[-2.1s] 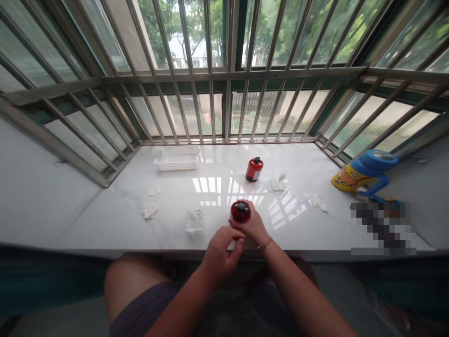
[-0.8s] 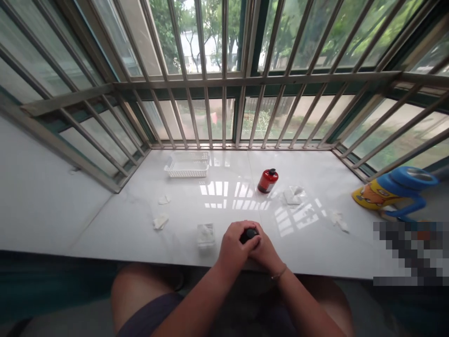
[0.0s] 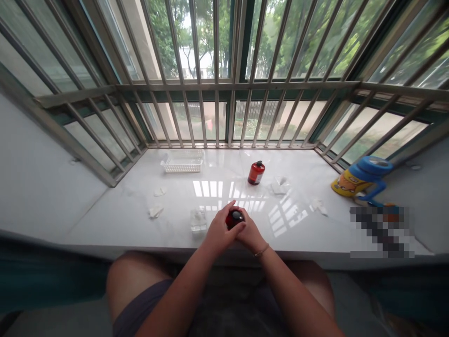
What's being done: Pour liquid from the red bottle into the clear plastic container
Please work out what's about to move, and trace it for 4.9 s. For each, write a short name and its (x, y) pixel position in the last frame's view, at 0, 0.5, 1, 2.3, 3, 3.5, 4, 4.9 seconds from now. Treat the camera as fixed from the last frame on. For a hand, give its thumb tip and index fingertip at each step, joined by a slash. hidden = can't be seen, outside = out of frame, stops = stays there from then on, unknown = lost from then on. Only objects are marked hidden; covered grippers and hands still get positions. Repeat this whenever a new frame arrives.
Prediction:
red bottle: (235, 220) (234, 222) (233, 219) (228, 214) (228, 214) (242, 211) (257, 207) (257, 207)
black bottle cap: (236, 215) (235, 214) (226, 207) (273, 221) (301, 217) stops
clear square plastic container: (199, 221) (199, 221) (199, 221) (199, 221) (199, 221) (203, 219) (218, 225) (218, 227)
left hand: (243, 225)/(237, 206) (237, 219)/(239, 212) (228, 211)/(224, 205) (226, 238)/(230, 246) (204, 213)/(198, 204) (203, 216)/(202, 207) (222, 222)/(218, 215) (223, 233)/(216, 215)
right hand: (226, 230)/(232, 210) (226, 230)/(232, 209) (224, 227)/(231, 209) (273, 227)/(269, 218) (233, 232)/(245, 207) (238, 220)/(246, 201) (259, 221)/(276, 205) (236, 248)/(233, 234)

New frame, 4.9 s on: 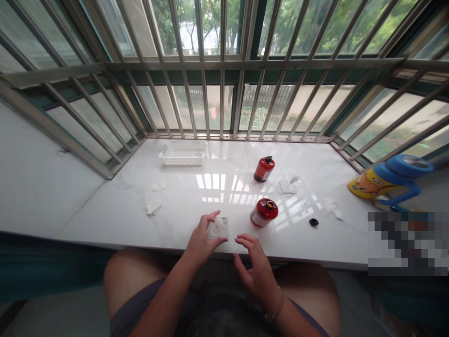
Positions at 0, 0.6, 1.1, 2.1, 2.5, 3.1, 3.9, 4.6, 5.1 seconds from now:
clear square plastic container: (219, 228) (219, 228) (217, 229) (217, 229) (217, 228) (218, 228) (221, 227) (220, 227) (238, 234)
clear plastic lid: hidden hidden (232, 228) (231, 230) (232, 230) (236, 232) (346, 212) (353, 211) (353, 211)
left hand: (224, 237)/(218, 217) (224, 236)/(214, 224) (225, 235)/(215, 219) (223, 236)/(216, 219) (224, 237)/(216, 219) (225, 237)/(216, 220) (225, 235)/(215, 219) (221, 238)/(215, 215) (240, 246)/(229, 223)
right hand: (239, 256)/(236, 241) (232, 245)/(230, 229) (223, 227)/(225, 219) (225, 233)/(226, 221) (226, 232)/(227, 220) (231, 235)/(233, 223) (342, 214)/(350, 212) (302, 228)/(305, 220) (233, 254)/(247, 226)

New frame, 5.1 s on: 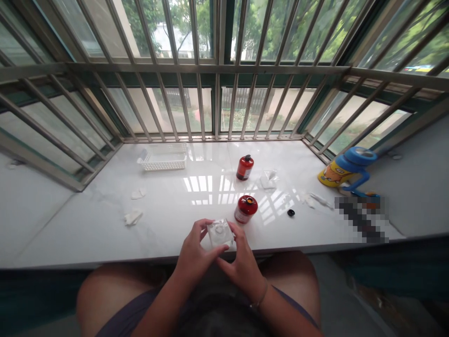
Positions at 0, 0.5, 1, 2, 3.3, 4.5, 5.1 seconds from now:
red bottle: (246, 209) (246, 209) (246, 209) (206, 225) (214, 242) stops
clear square plastic container: (220, 234) (256, 233) (277, 231) (258, 234) (243, 239) (242, 235) (242, 234)
left hand: (223, 245)/(212, 224) (260, 254)/(243, 223) (247, 212)/(239, 196) (218, 238)/(206, 211) (218, 256)/(218, 226) (219, 255)/(215, 224) unknown
right hand: (217, 255)/(229, 225) (243, 244)/(264, 222) (262, 235)/(283, 220) (250, 242)/(263, 223) (244, 252)/(239, 226) (244, 247)/(233, 221) (245, 246)/(234, 221)

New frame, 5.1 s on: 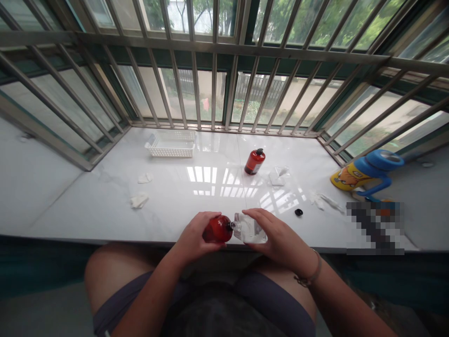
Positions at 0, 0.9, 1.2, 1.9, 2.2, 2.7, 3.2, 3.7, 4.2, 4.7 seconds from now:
right hand: (251, 240)/(242, 214) (252, 239)/(241, 213) (252, 238)/(240, 212) (252, 238)/(239, 212) (253, 237)/(239, 211) (254, 236)/(238, 211) (256, 236)/(238, 210) (256, 235)/(238, 211) (255, 232)/(238, 211) (258, 231)/(238, 210)

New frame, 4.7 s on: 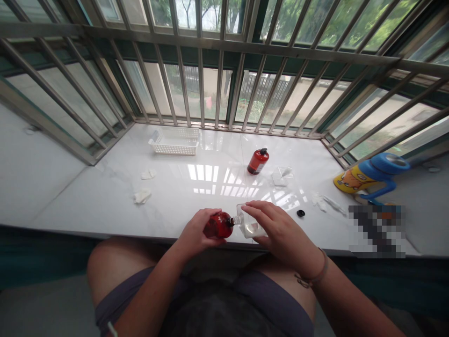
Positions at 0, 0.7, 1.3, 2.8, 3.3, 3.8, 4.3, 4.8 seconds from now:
right hand: (261, 230)/(241, 208) (261, 228)/(242, 208) (262, 226)/(241, 209) (259, 221)/(240, 210) (259, 222)/(240, 210) (257, 221)/(239, 210) stops

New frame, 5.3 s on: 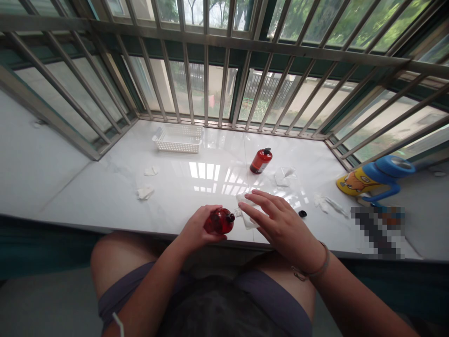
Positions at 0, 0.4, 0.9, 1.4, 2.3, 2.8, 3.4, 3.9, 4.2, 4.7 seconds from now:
clear square plastic container: (250, 212) (250, 212) (249, 212) (248, 212) (245, 210) (243, 209) (243, 207) (241, 207) stops
right hand: (259, 216)/(239, 206) (260, 216)/(239, 207) (259, 217)/(238, 209) (258, 216)/(237, 209) (252, 217)/(233, 210) (252, 216)/(233, 210) (251, 216)/(232, 212) stops

